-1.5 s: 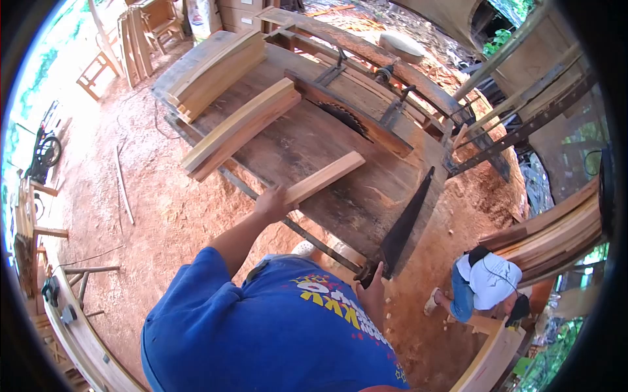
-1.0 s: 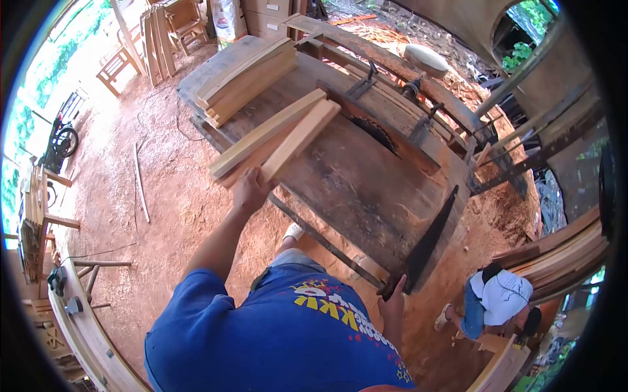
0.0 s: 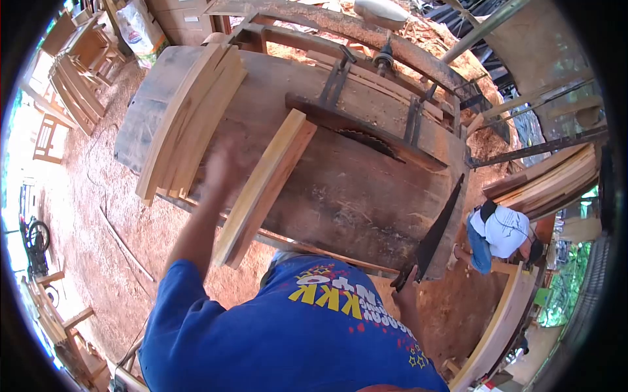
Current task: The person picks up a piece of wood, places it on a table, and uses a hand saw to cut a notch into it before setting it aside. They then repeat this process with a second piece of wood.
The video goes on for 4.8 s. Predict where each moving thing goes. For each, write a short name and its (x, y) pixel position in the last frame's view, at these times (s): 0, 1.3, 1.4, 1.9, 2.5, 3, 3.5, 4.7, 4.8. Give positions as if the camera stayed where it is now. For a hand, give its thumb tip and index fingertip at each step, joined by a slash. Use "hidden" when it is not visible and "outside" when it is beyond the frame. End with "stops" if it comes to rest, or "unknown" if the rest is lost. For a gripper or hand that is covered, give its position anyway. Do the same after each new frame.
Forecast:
hand saw: (433, 237) (456, 267) (458, 267) (461, 255) (463, 221) (463, 224) (454, 249) (458, 244) (458, 246)
light wooden plank: (256, 184) (376, 247) (385, 236) (401, 181) (417, 173) stops
left hand: (252, 158)/(238, 136) (387, 253)/(394, 233) (394, 242)/(404, 222) (407, 187)/(419, 167) (447, 174)/(449, 168) (448, 173)/(439, 171) stops
right hand: (396, 293)/(418, 266) (437, 304)/(451, 290) (440, 304)/(452, 291) (447, 301)/(453, 291) (461, 264)/(462, 254) (460, 266)/(462, 254) (454, 295)/(457, 281) (458, 288)/(460, 276) (458, 287)/(461, 275)

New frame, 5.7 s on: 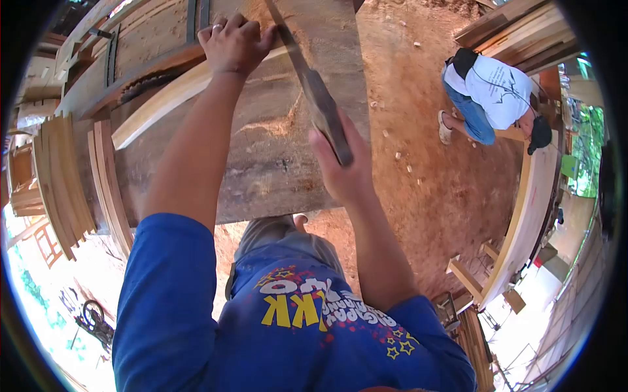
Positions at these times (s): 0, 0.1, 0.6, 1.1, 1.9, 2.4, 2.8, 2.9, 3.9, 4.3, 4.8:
hand saw: (299, 63) (289, 42) (293, 55) (317, 113) (290, 53) (328, 163) (287, 39) (312, 115) (296, 73) (303, 70) (335, 165)
left hand: (272, 29)/(252, 37) (273, 30)/(253, 36) (268, 56)/(266, 35) (267, 55)/(267, 34) (265, 56)/(267, 33) (265, 56)/(265, 35) (265, 55)/(266, 33) (266, 58)/(265, 37) (266, 61)/(267, 40) (268, 56)/(268, 34) (268, 53)/(268, 33)
right hand: (314, 137)/(327, 109) (305, 115)/(318, 90) (306, 130)/(317, 106) (332, 193)/(342, 163) (302, 123)/(316, 100) (350, 268)/(361, 239) (300, 114)/(313, 90) (322, 194)/(338, 163) (300, 148)/(318, 118) (315, 146)/(331, 116) (352, 271)/(369, 240)

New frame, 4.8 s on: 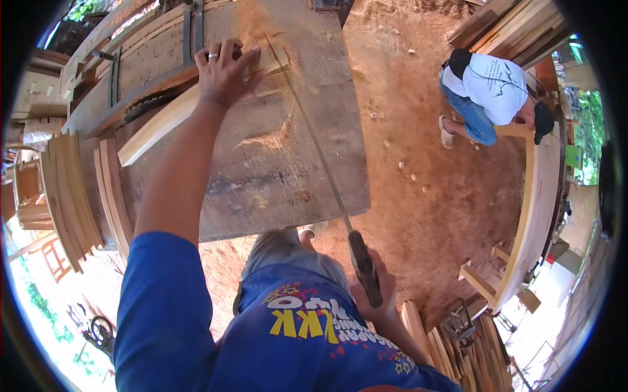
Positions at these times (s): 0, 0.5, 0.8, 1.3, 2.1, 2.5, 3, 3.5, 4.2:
hand saw: (329, 173) (277, 50) (276, 49) (261, 50) (275, 74) (279, 77) (296, 109) (289, 90) (317, 153)
light wooden plank: (198, 96) (197, 96) (193, 96) (188, 103) (193, 106) stops
left hand: (260, 70)/(257, 51) (254, 75)/(259, 52) (261, 72)/(260, 50) (223, 104)/(216, 85) (245, 80)/(237, 67) (252, 75)/(249, 59) (257, 70)/(258, 56) stops
right hand: (351, 279)/(367, 247) (287, 116)/(306, 91) (289, 116)/(304, 89) (283, 119)/(292, 91) (291, 139)/(302, 112) (302, 150)/(313, 122) (318, 189)/(332, 155) (312, 155)/(321, 131) (347, 244)/(356, 214)

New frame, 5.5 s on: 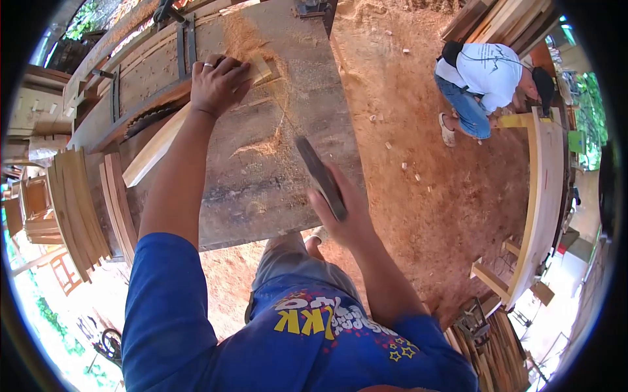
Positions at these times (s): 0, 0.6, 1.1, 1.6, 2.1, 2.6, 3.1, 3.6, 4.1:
hand saw: (289, 120) (272, 84) (314, 177) (263, 75) (290, 117) (303, 145) (286, 105) (316, 173) (304, 144)
right hand: (313, 195)/(323, 162) (294, 149)/(304, 120) (353, 266)/(361, 235) (284, 145)/(294, 120) (314, 178)/(321, 153) (330, 228)/(341, 196) (309, 177)/(319, 146) (354, 265)/(362, 234) (328, 217)/(338, 185)

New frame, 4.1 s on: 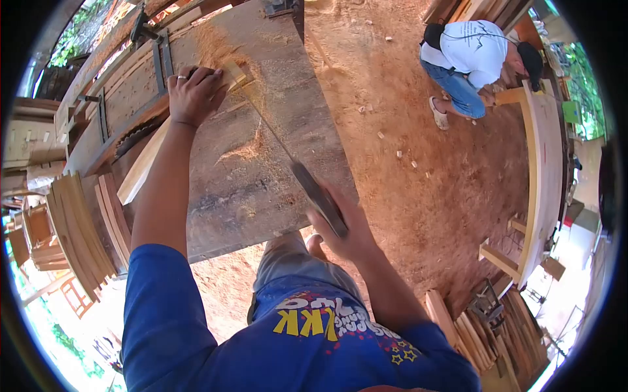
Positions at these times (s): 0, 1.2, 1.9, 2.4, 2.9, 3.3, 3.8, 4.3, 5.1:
hand saw: (280, 143) (273, 126) (259, 108) (320, 155) (345, 172) (329, 177) (332, 185) (332, 173) (275, 130)
light wooden plank: (172, 127) (173, 123) (171, 120) (167, 131) (169, 146) (172, 157) (141, 146) (172, 175) (161, 135)
left hand: (223, 87)/(221, 73) (225, 87)/(220, 75) (224, 88)/(219, 74) (223, 87)/(215, 72) (235, 132)/(227, 108) (194, 162)/(179, 139) (105, 152)/(115, 151) (190, 181)/(173, 160) (212, 93)/(210, 66)
right hand: (311, 214)/(319, 181) (308, 194)/(315, 158) (299, 177)/(302, 143) (356, 248)/(359, 225) (360, 271)/(371, 244) (349, 265)/(364, 238) (351, 264)/(361, 239) (353, 261)/(366, 234) (318, 230)/(328, 196)

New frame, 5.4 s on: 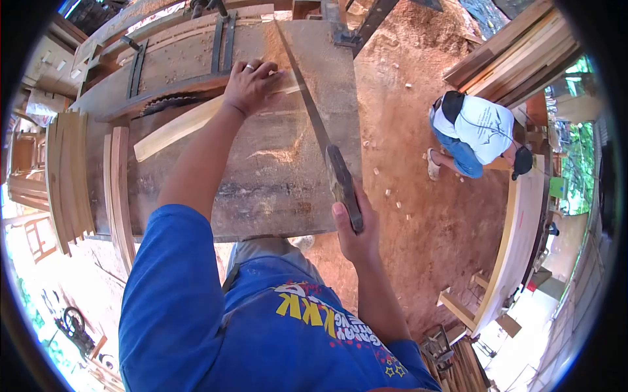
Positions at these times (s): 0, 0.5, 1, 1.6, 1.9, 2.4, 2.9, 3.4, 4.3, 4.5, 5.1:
hand saw: (319, 127) (322, 158) (312, 121) (301, 89) (331, 185) (305, 104) (301, 89) (328, 177) (306, 106) (306, 105) (296, 103)
left hand: (279, 93)/(283, 75) (279, 92)/(285, 75) (279, 91)/(287, 74) (280, 91)/(286, 75) (278, 91)/(286, 75) (278, 89)/(287, 75) (279, 91)/(287, 76) (278, 90)/(285, 74) (282, 94)/(284, 78) (273, 98)/(271, 80) (232, 118)/(229, 95)
right hand: (334, 205)/(348, 178) (334, 234)/(350, 203) (330, 192)/(338, 168) (311, 155)/(323, 136) (343, 260)/(354, 234) (315, 167)/(324, 147) (309, 147)/(320, 130) (342, 266)/(355, 237) (313, 172)/(327, 147) (313, 170)/(326, 147) (312, 171)/(321, 149)

